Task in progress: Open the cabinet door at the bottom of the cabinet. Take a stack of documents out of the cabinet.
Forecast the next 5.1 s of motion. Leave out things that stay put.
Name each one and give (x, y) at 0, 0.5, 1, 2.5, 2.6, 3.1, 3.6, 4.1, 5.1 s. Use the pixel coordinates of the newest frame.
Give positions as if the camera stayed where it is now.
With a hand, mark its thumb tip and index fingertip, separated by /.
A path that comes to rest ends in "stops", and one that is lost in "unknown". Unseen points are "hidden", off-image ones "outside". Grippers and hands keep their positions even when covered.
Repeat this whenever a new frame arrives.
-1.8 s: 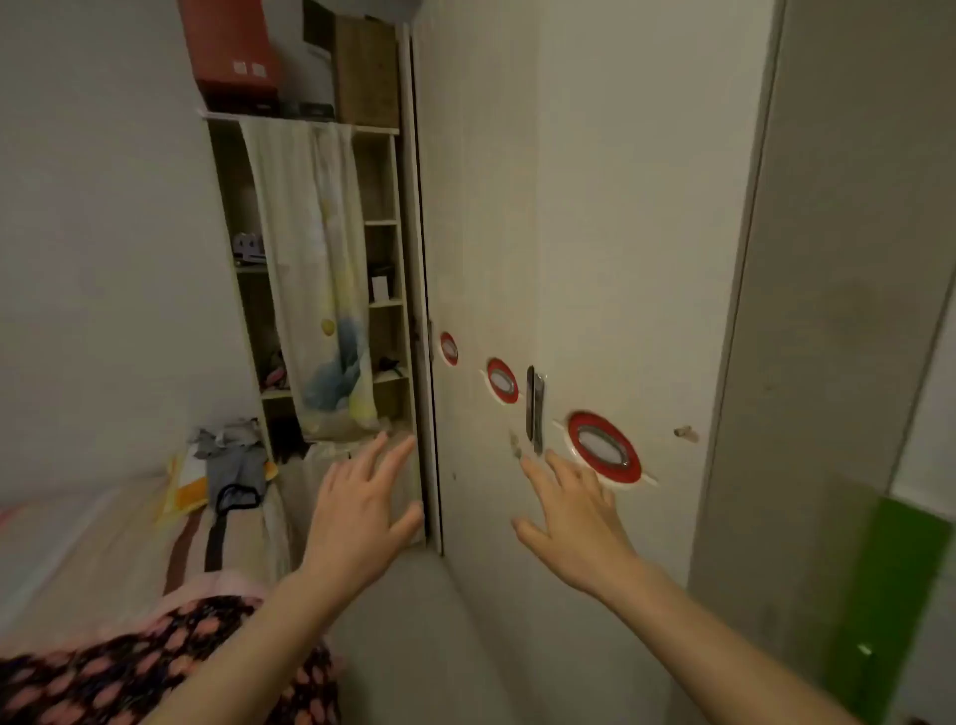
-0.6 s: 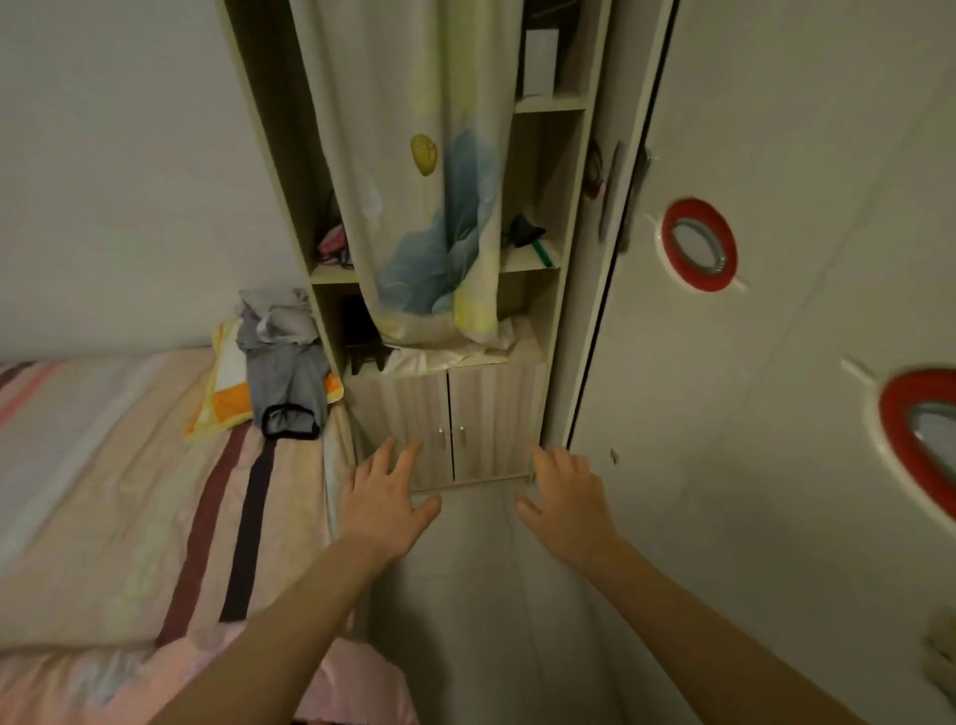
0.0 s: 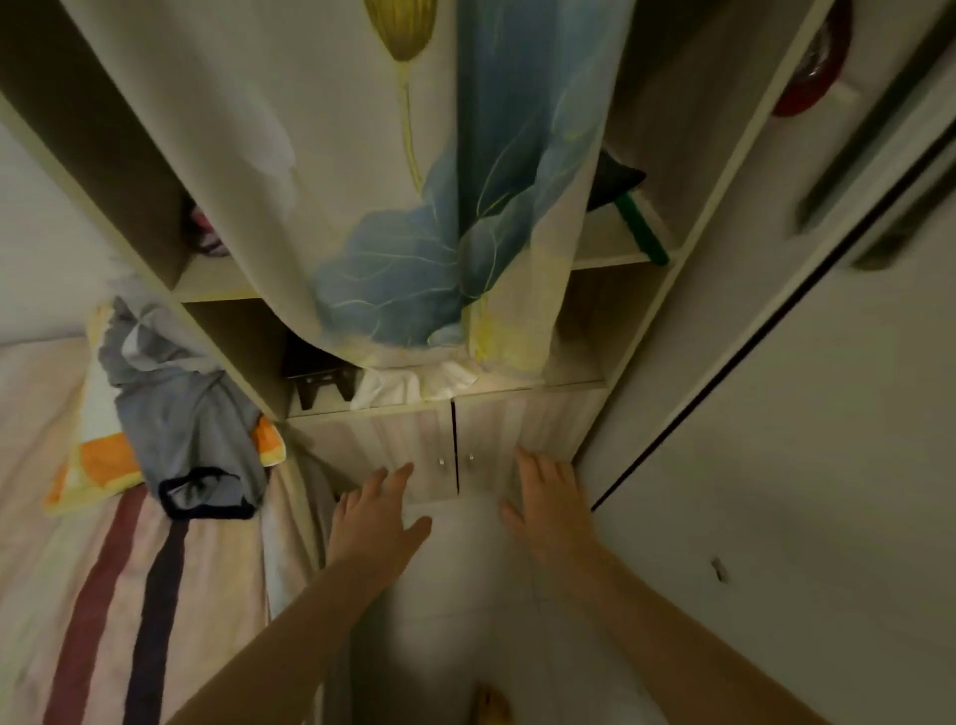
light wood cabinet door: (382, 447) (365, 445) (361, 457) (339, 500) stops
light wood cabinet door: (520, 433) (542, 431) (549, 430) (595, 466) stops
stack of white printed documents: hidden hidden hidden (472, 413) (472, 413) (466, 407) (466, 435) (468, 447) (539, 536)
left hand: (431, 510)/(409, 454) (452, 418)/(434, 386) (453, 437)/(440, 420) (461, 476)/(447, 451) (460, 455)/(444, 432) (445, 440)/(428, 418) (432, 457)/(407, 439) (425, 481)/(413, 458) (432, 552)/(430, 525)
right hand: (500, 493)/(519, 440) (459, 421)/(475, 382) (465, 443)/(472, 412) (527, 488)/(531, 460) (517, 471)/(522, 444) (498, 439)/(500, 419) (510, 453)/(526, 436) (516, 465)/(528, 441) (637, 637)/(664, 581)

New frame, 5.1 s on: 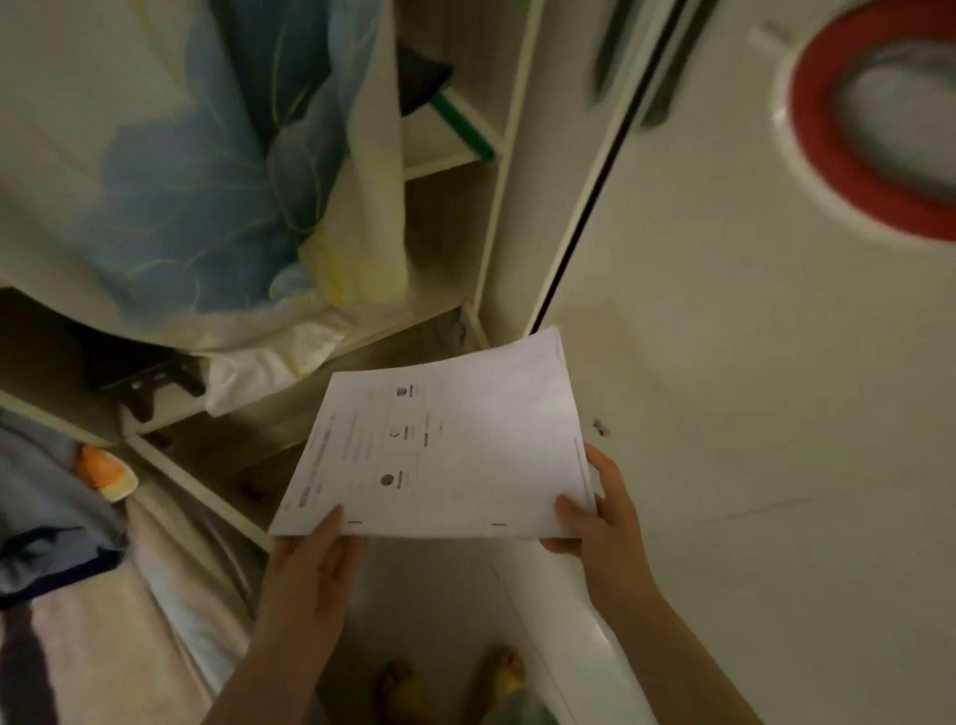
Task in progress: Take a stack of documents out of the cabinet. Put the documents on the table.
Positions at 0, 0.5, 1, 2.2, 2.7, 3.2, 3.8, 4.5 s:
stack of white printed documents: (448, 445) (734, 669) hidden hidden hidden hidden hidden hidden
left hand: (346, 506)/(337, 482) (704, 712)/(673, 639) unknown
right hand: (555, 497)/(565, 445) outside/(841, 681) outside unknown

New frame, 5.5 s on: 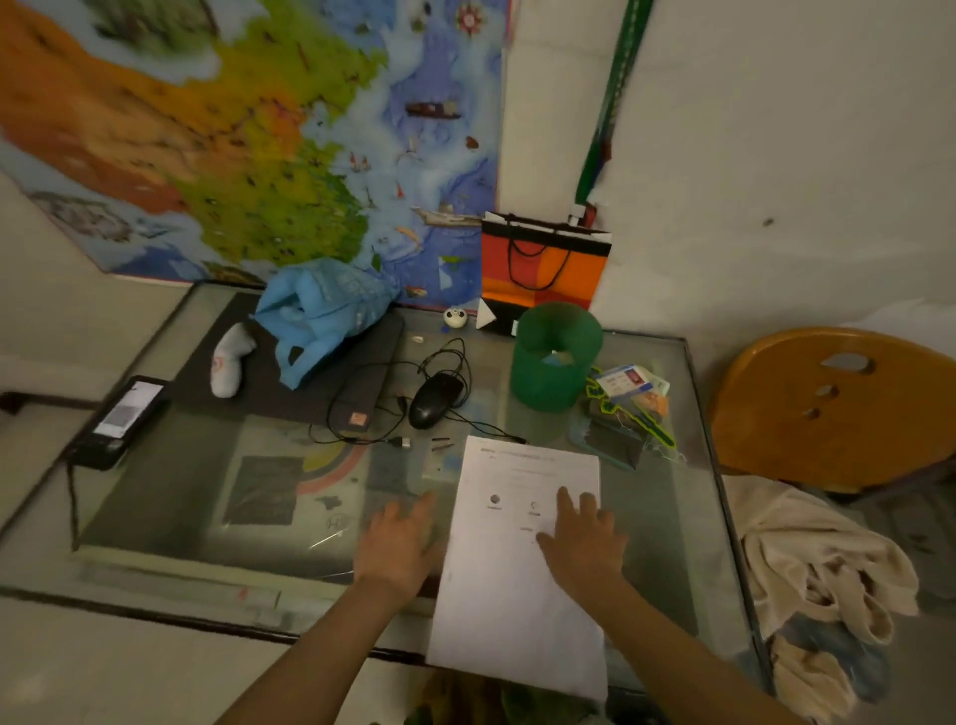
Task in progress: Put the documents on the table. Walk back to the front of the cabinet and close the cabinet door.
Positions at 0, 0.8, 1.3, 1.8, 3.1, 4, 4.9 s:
left hand: (441, 536)/(429, 487) outside unknown
right hand: (538, 525)/(564, 480) outside outside unknown

